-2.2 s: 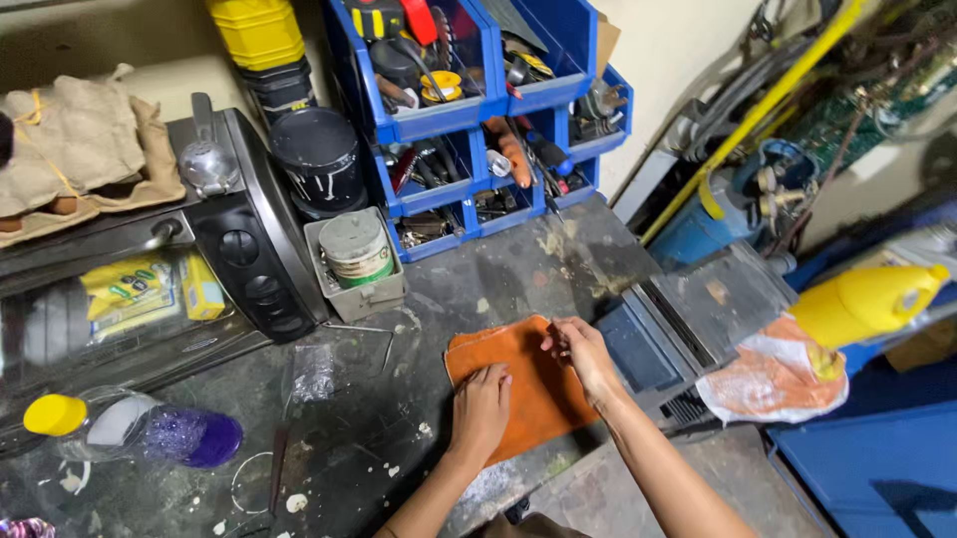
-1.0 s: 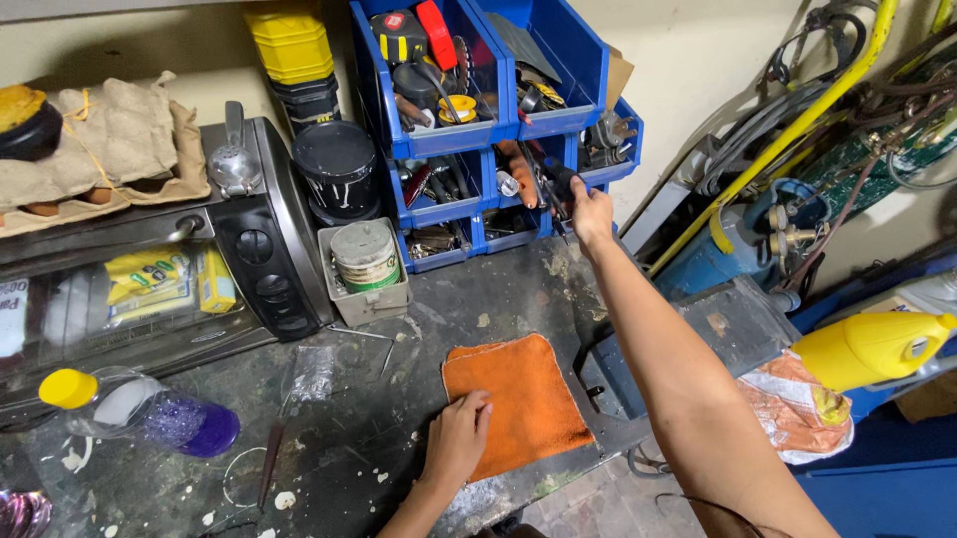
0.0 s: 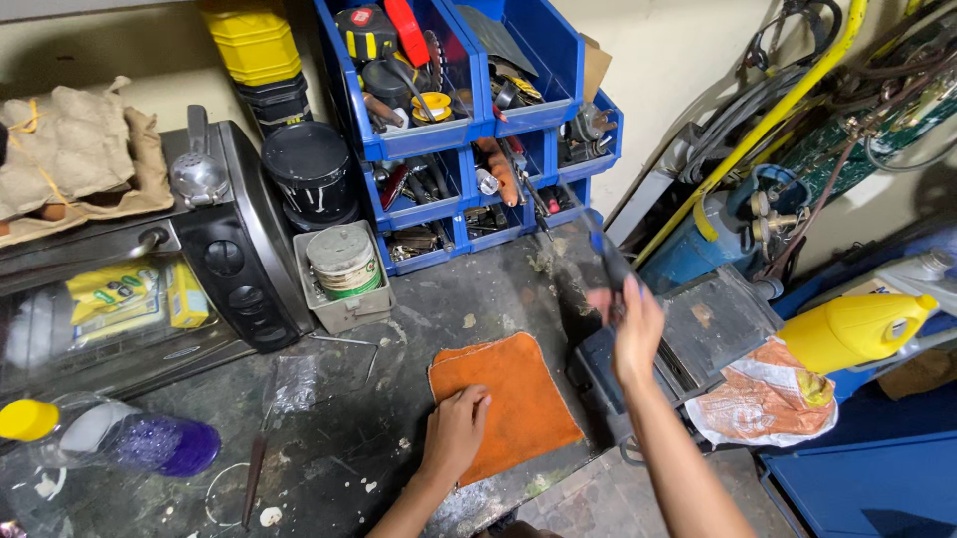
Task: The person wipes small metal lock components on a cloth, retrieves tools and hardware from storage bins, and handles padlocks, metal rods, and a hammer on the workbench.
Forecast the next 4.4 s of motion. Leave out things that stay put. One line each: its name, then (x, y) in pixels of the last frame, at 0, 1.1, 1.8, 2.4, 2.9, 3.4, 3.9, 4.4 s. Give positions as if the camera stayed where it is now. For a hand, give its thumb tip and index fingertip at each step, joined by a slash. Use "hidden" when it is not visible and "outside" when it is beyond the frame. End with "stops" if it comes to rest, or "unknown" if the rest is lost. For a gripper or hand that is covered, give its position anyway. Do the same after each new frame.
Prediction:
blue and black screwdriver: (610, 257) (430, 324) (423, 335) (416, 348) (417, 348) (402, 316) stops
orange-handled round brush: (498, 164) (498, 164) (501, 166) (504, 166) (510, 159) (513, 160) (515, 158) (527, 174)
left hand: (485, 399)/(483, 393) (434, 319)/(434, 320) (449, 340)/(436, 321) (477, 334)/(461, 319) (482, 325)/(468, 319) (490, 321)/(476, 318) (506, 264)/(504, 273) (520, 265)/(519, 274)
right hand: (634, 281)/(609, 291) (525, 352)/(526, 359) (519, 178)/(513, 197) (534, 179)/(511, 184) (529, 164)/(522, 180) (542, 167)/(535, 187) (565, 170)/(552, 193) (587, 205)/(573, 229)

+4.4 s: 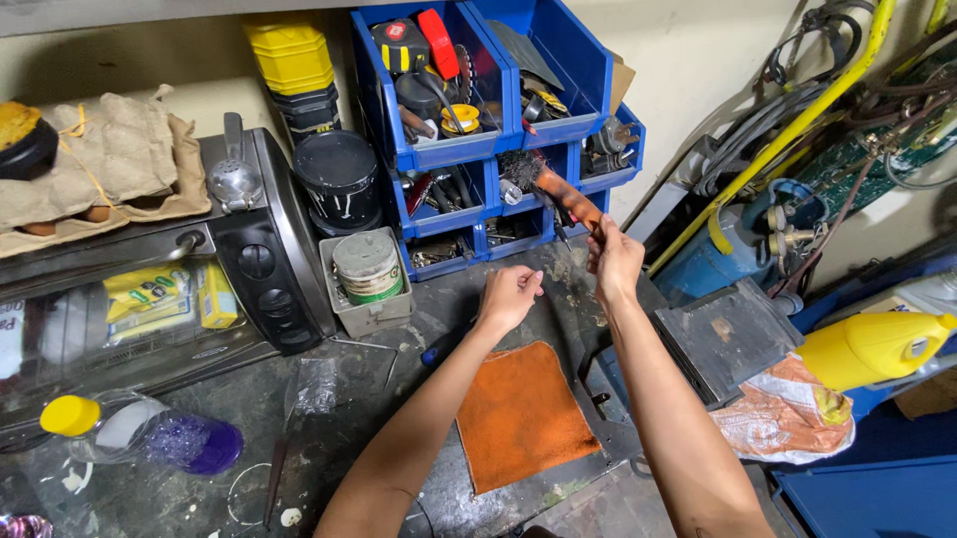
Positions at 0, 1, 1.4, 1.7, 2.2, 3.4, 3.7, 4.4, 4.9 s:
orange-handled round brush: (552, 184) (527, 321) (508, 289) (499, 287) (500, 290) (501, 291) (499, 289) stops
long drill bit: hidden (542, 187) (542, 187) (542, 187) (542, 187) (533, 180) (546, 186) (642, 311) (562, 319)
left hand: (541, 273)/(538, 282) (504, 351)/(505, 309) (484, 300)/(482, 292) (493, 312)/(481, 286) (472, 309)/(481, 290) (479, 300)/(482, 287) (478, 308)/(482, 275) (480, 311)/(474, 278) (509, 339)/(506, 324)
right hand: (609, 215)/(594, 238) (596, 298)/(591, 313) (571, 273)/(566, 289) (563, 272)/(557, 289) (547, 276)/(543, 292) (548, 205)/(548, 197) (575, 220)/(572, 212) (737, 375)/(725, 360) (629, 326)/(617, 320)

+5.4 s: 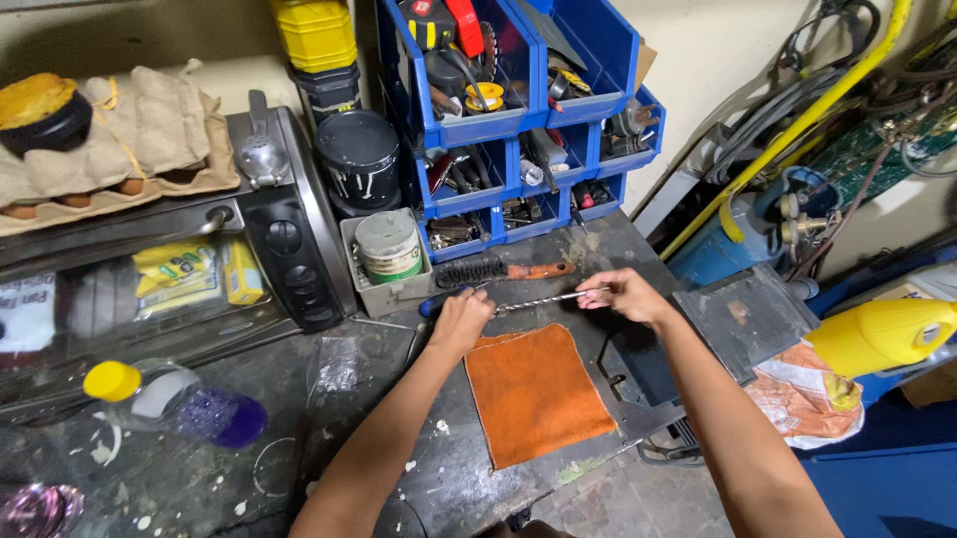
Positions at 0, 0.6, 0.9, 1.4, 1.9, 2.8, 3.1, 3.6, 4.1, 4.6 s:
long drill bit: (538, 302) (522, 302) stops
steel-handled hammer: (535, 161) (535, 161) (535, 161) (535, 161) (533, 164) (554, 162) (569, 176) (628, 249) (533, 335) (414, 357)
left hand: (480, 312)/(484, 312) (490, 315)/(483, 314) (487, 315)/(484, 313) (487, 314)/(485, 311) (486, 319)/(481, 309) (500, 317)/(495, 304) (519, 302)/(514, 294) (592, 272)/(598, 251) (484, 334)/(495, 333) (385, 370)/(389, 370)
right hand: (590, 291)/(578, 288) (574, 295)/(567, 294) (570, 297)/(562, 294) (562, 288)/(557, 279) (544, 167)/(538, 185) (580, 186)/(571, 200) (598, 200)/(587, 214) (684, 307)/(666, 319) (607, 354)/(603, 373) (471, 337)/(471, 329)

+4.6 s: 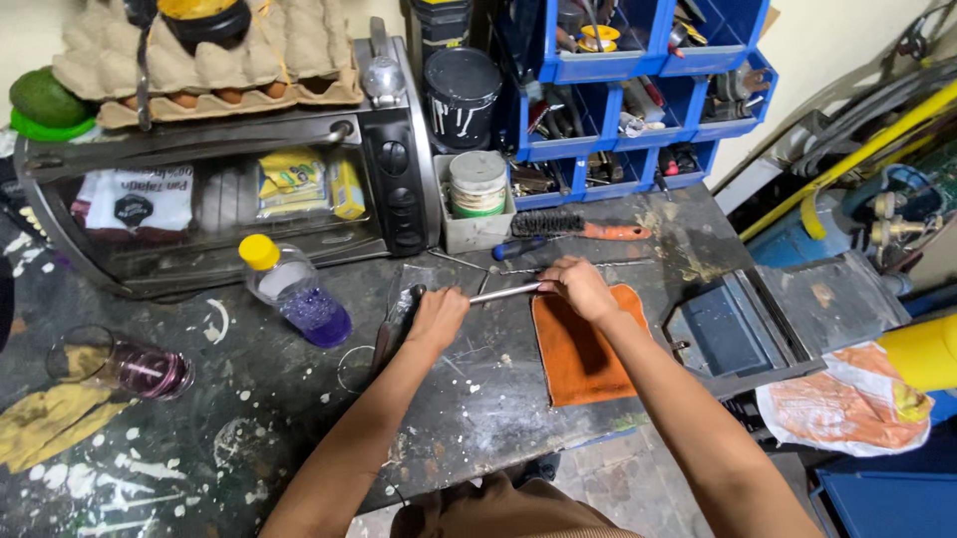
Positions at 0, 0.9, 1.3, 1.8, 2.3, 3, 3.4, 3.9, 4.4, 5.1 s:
steel-handled hammer: (481, 299) (473, 320) (472, 320) (472, 321) (477, 319) (464, 327) stops
small white and black plug: (631, 124) (631, 124) (631, 124) (631, 124) (631, 124) (631, 124) (636, 125) (641, 121) (672, 140) (564, 288)
left hand: (453, 307)/(456, 309) (448, 337)/(451, 336) (447, 338)/(449, 333) (446, 339)/(450, 332) (470, 322)/(455, 317) (541, 270)/(534, 265) (543, 274)/(537, 269) (555, 265)/(550, 260) (549, 263)/(542, 258) (565, 294)/(561, 258)
right hand: (541, 287)/(542, 280) (523, 296)/(521, 289) (523, 296)/(520, 290) (523, 298)/(520, 291) (537, 294)/(539, 279) (640, 154)/(663, 127) (631, 142)/(650, 121) (642, 129)/(657, 120) (689, 155)/(689, 152) (589, 285)/(581, 283)

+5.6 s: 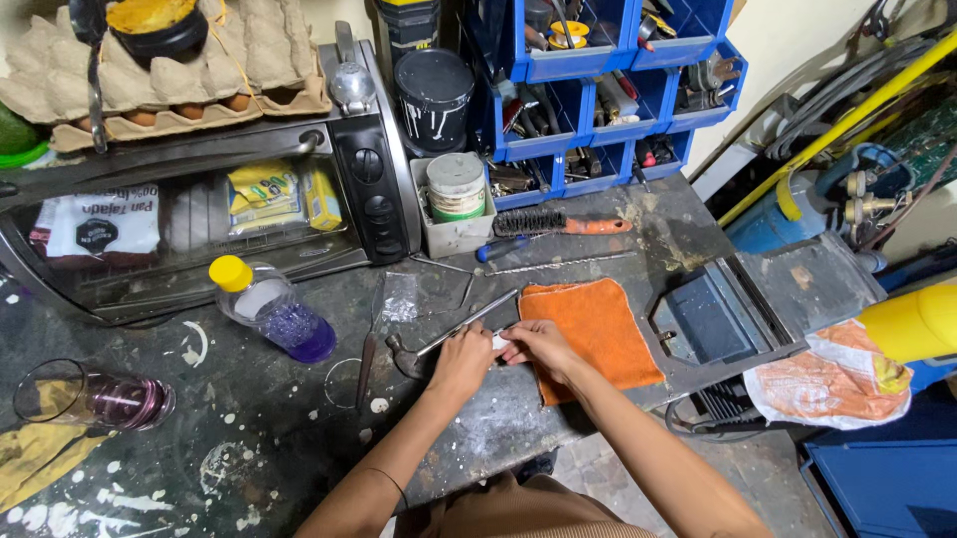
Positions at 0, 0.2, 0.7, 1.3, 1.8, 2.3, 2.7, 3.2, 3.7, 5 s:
left hand: (498, 352)/(484, 344) (488, 351)/(477, 342) (475, 344)/(472, 340) (489, 357)/(475, 342) (491, 360)/(478, 340) (522, 340)/(500, 305) (553, 275)/(530, 251) (554, 263)/(534, 239) (556, 274)/(540, 250) (388, 323)/(384, 322)
right hand: (508, 331)/(502, 339) (496, 333)/(495, 342) (492, 332)/(495, 340) (497, 339)/(499, 346) (543, 285)/(544, 292) (623, 123)/(630, 123) (595, 98)/(595, 84) (594, 83)/(589, 69) (609, 83)/(606, 78) (468, 400)/(449, 367)

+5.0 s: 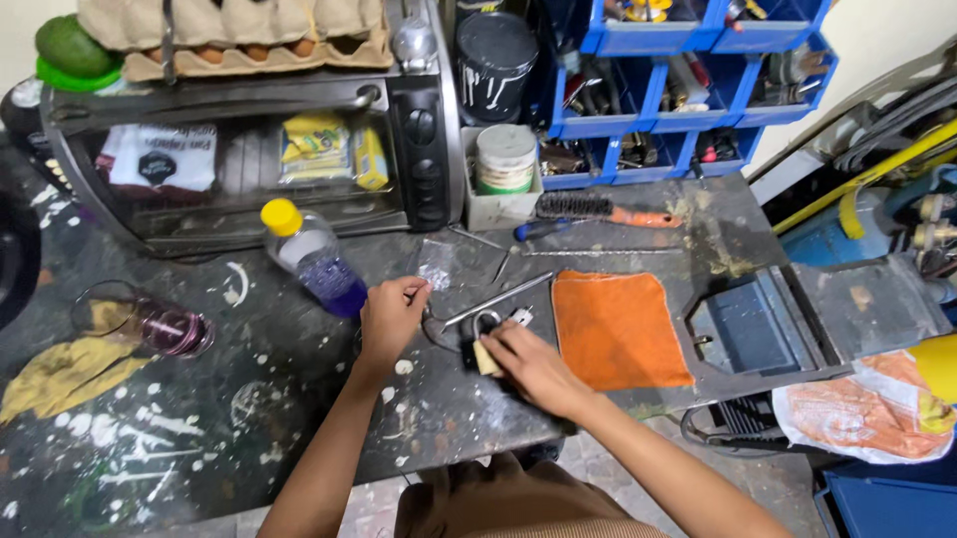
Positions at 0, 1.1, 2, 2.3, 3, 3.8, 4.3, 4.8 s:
brass padlock: (486, 351) (478, 401) hidden hidden hidden hidden hidden hidden
small metal lock part: hidden hidden hidden hidden hidden (698, 170) (625, 280) hidden
left hand: (428, 287)/(424, 285) (532, 268)/(528, 260) (682, 213)/(679, 187) (638, 202)/(632, 207) (633, 233)/(617, 242) (633, 172)/(617, 178) (675, 185)/(685, 166) (632, 200)/(627, 207)
right hand: (499, 372)/(484, 337) (494, 426)/(480, 384) (687, 262)/(688, 262) (713, 147)/(716, 146) (646, 90)/(666, 83) (692, 183)/(685, 201) (628, 263)/(627, 275) (679, 106)/(686, 102)

